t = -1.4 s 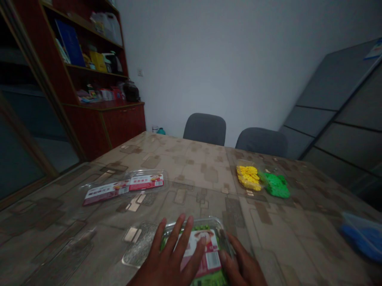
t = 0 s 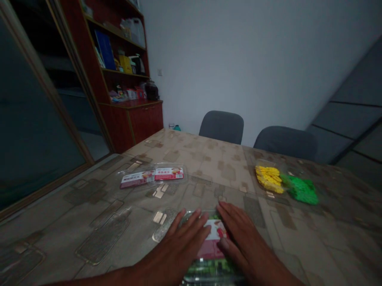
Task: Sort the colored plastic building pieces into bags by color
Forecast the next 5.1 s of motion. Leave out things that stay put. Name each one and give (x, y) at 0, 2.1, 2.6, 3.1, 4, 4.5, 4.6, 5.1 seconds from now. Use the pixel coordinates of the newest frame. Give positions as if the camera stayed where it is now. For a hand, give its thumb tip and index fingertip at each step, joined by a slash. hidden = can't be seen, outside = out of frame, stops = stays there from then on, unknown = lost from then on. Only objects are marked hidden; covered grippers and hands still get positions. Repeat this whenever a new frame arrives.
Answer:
lidded clear box of light green pieces: (209, 245) outside (376, 256) (364, 238) (355, 232) (349, 231) stops
clear box of yellow pieces: (269, 179) (269, 179) (269, 179) (269, 179) (269, 179) (269, 176) (270, 176) (263, 197)
left hand: (200, 279)/(211, 229) outside/(352, 246) outside/(341, 224) (368, 265)/(342, 216) (340, 242)/(334, 220) (249, 190)/(261, 189) (244, 185)/(258, 180) (247, 204)/(263, 178)
right hand: (220, 243)/(216, 211) outside unknown

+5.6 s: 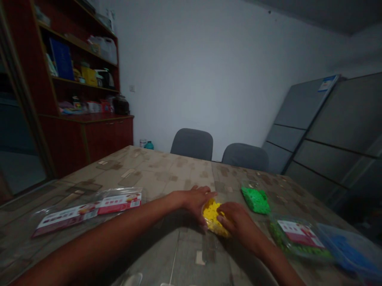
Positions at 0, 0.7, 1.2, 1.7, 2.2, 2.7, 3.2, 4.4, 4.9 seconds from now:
clear box of yellow pieces: (216, 218) (156, 285) outside outside outside outside outside outside outside
clear lid with pink label: (120, 202) (120, 202) (120, 205) (133, 207) outside outside outside outside outside
left hand: (205, 234)/(218, 196) outside/(159, 260) (110, 221)/(118, 192) (113, 233)/(128, 188) outside/(152, 259) outside/(139, 262) outside/(146, 241) (134, 267)/(141, 266) (135, 272)/(141, 265)
right hand: (217, 219)/(215, 214) outside/(166, 262) unknown

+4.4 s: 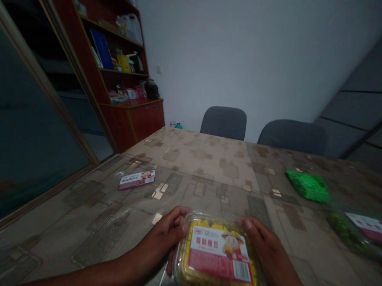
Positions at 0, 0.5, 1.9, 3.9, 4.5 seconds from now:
clear box of yellow pieces: (217, 258) (218, 258) (222, 263) (268, 273) outside
clear lid with pink label: (218, 250) (219, 250) (224, 258) (271, 269) outside
left hand: (193, 223)/(195, 223) (195, 227)/(195, 222) (195, 241)/(205, 210) (223, 260)/(241, 236) outside/(361, 277)
right hand: (244, 216)/(239, 234) (245, 215)/(237, 231) (250, 231)/(237, 213) (269, 279)/(250, 236) outside

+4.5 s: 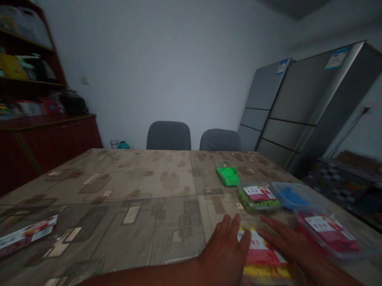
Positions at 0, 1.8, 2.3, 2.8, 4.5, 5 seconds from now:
clear box of yellow pieces: (263, 256) (232, 234) stops
clear box of dark green pieces: (228, 176) (228, 176) (222, 177) (218, 178) hidden hidden
clear lid with pink label: (261, 247) (264, 231) stops
clear lid with maroon label: (27, 234) (27, 234) (27, 234) (27, 234) (36, 232) (55, 236)
left hand: outside/(250, 231) (219, 187)/(227, 179) (210, 180)/(211, 172) (199, 189)/(205, 168) (4, 270)/(43, 208) (38, 214)/(64, 202)

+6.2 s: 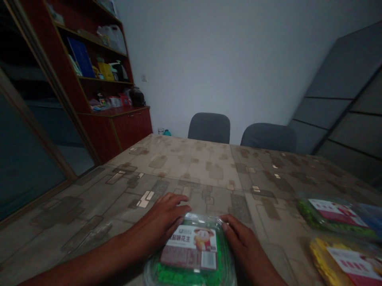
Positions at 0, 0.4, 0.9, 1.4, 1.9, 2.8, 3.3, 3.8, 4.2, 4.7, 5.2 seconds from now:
clear box of dark green pieces: (191, 260) (190, 258) (191, 256) (190, 257) (190, 256) (191, 260) (193, 262) (191, 260) (189, 259) (193, 265) (200, 263)
clear lid with maroon label: (191, 247) (190, 246) (191, 245) (191, 248) (191, 247) (191, 250) (193, 251) (191, 250) (190, 249) (193, 255) (196, 255)
left hand: (183, 218)/(195, 215) (178, 214)/(189, 212) (181, 212)/(186, 212) (171, 211)/(167, 221) (171, 214)/(166, 222) outside/(190, 225) outside/(190, 226) outside/(179, 215) outside/(177, 210) outside/(187, 225) outside/(191, 230)
right hand: (220, 221)/(212, 230) (220, 219)/(218, 234) (219, 215)/(219, 235) (216, 214)/(215, 230) (210, 210)/(219, 229) (215, 214)/(210, 217) (212, 251)/(201, 224) (215, 251)/(200, 224) (211, 259)/(197, 222) (219, 276)/(202, 220) (224, 280)/(209, 218)

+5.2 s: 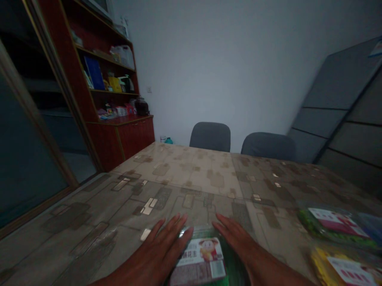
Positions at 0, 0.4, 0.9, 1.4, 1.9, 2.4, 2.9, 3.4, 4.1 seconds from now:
clear box of yellow pieces: (347, 270) (347, 270) (347, 270) (347, 270) (347, 270) (347, 270) (347, 270) outside (333, 277)
clear box of dark green pieces: (203, 268) (206, 264) (260, 234) (282, 205) (279, 209) (284, 191) (298, 194) stops
clear lid with pink label: (353, 270) (353, 270) (353, 270) (353, 270) (353, 270) (353, 270) (353, 270) outside (331, 268)
clear lid with maroon label: (199, 260) (204, 257) (259, 223) (282, 197) (280, 201) (285, 185) (299, 187) stops
left hand: outside/(194, 236) outside/(200, 236) (241, 264)/(251, 204) (275, 228)/(271, 184) (277, 226)/(272, 188) (282, 203)/(276, 175) (290, 191)/(286, 182) outside/(339, 247) outside/(297, 241)
right hand: outside/(211, 225) (235, 269)/(220, 225) (290, 227)/(274, 201) (376, 238)/(347, 221) outside/(370, 238) outside/(365, 235) outside/(368, 238) outside/(370, 253) (333, 244)/(318, 244)

